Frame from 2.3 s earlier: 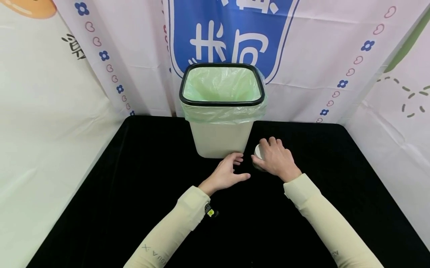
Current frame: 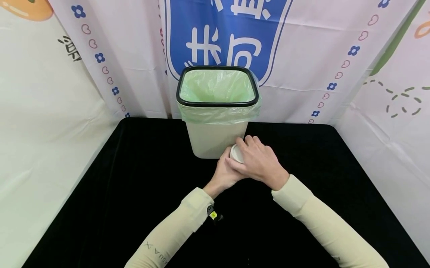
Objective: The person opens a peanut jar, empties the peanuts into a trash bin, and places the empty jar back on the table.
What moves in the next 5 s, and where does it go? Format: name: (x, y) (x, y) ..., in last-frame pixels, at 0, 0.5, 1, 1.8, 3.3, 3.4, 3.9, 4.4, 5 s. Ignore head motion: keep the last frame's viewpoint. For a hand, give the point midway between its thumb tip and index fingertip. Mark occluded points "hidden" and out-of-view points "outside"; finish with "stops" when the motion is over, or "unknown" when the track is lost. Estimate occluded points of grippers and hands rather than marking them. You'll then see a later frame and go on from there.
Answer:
right hand: (228, 151) (233, 150) (232, 150) (231, 153) (223, 156) (223, 156) (221, 159) (229, 151) (230, 153)

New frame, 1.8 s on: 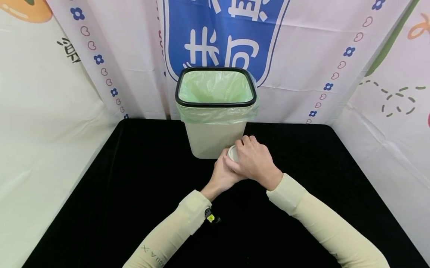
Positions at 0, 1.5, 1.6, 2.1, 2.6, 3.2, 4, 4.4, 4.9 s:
right hand: (229, 152) (222, 156) (222, 156) (220, 159) (228, 150) (229, 153) (225, 156) stops

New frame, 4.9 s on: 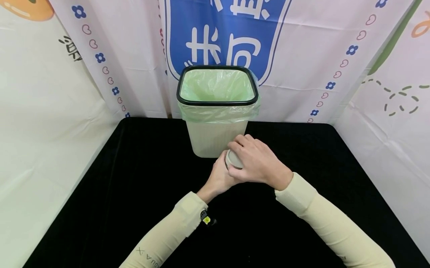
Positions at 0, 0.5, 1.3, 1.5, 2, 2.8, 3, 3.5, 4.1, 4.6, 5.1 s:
right hand: (224, 156) (231, 151) (229, 154) (229, 154) (226, 155) (223, 154) (227, 152) (228, 154) (226, 155) (225, 156) (222, 157)

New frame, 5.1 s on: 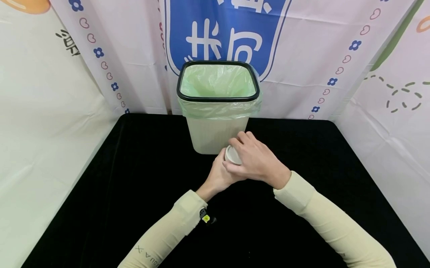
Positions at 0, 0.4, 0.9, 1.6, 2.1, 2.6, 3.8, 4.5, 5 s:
white round jar lid: (236, 154) (236, 154) (236, 154) (237, 154) (236, 154) (236, 155) (240, 151) (249, 146) (256, 147)
right hand: (223, 154) (221, 154) (222, 152) (227, 153) (225, 154) (223, 155) (228, 152) (237, 146) (245, 145)

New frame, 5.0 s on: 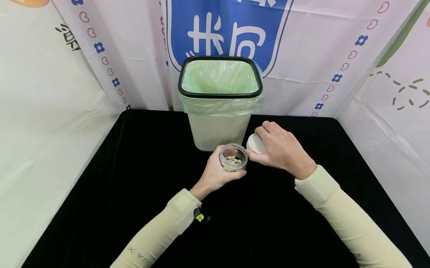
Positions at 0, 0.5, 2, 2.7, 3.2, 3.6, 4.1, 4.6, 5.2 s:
clear plastic peanut jar: (233, 159) (228, 159) (220, 159) (218, 159) (217, 159) (213, 159) (209, 157) (203, 157) (196, 155)
white round jar lid: (259, 144) (265, 147) (269, 161) (268, 164) stops
left hand: (234, 160) (229, 160) (222, 159) (220, 160) (218, 160) (215, 159) (211, 158) (205, 157) (197, 154)
right hand: (247, 143) (252, 145) (255, 161) (254, 164) (254, 165) (253, 165) (253, 164) (253, 158) (255, 152)

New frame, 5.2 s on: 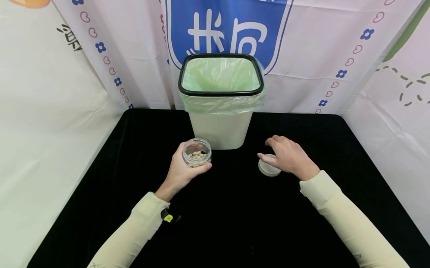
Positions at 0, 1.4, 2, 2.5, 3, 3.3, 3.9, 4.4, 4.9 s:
clear plastic peanut jar: (197, 153) (173, 132) (164, 119) (158, 106) (157, 92) (157, 85) (163, 69) (169, 58) (177, 49)
left hand: (198, 153) (175, 132) (168, 119) (162, 108) (162, 95) (162, 88) (167, 72) (172, 62) (180, 54)
right hand: (257, 150) (262, 129) (265, 121) (265, 111) (263, 103) (263, 95) (259, 83) stops

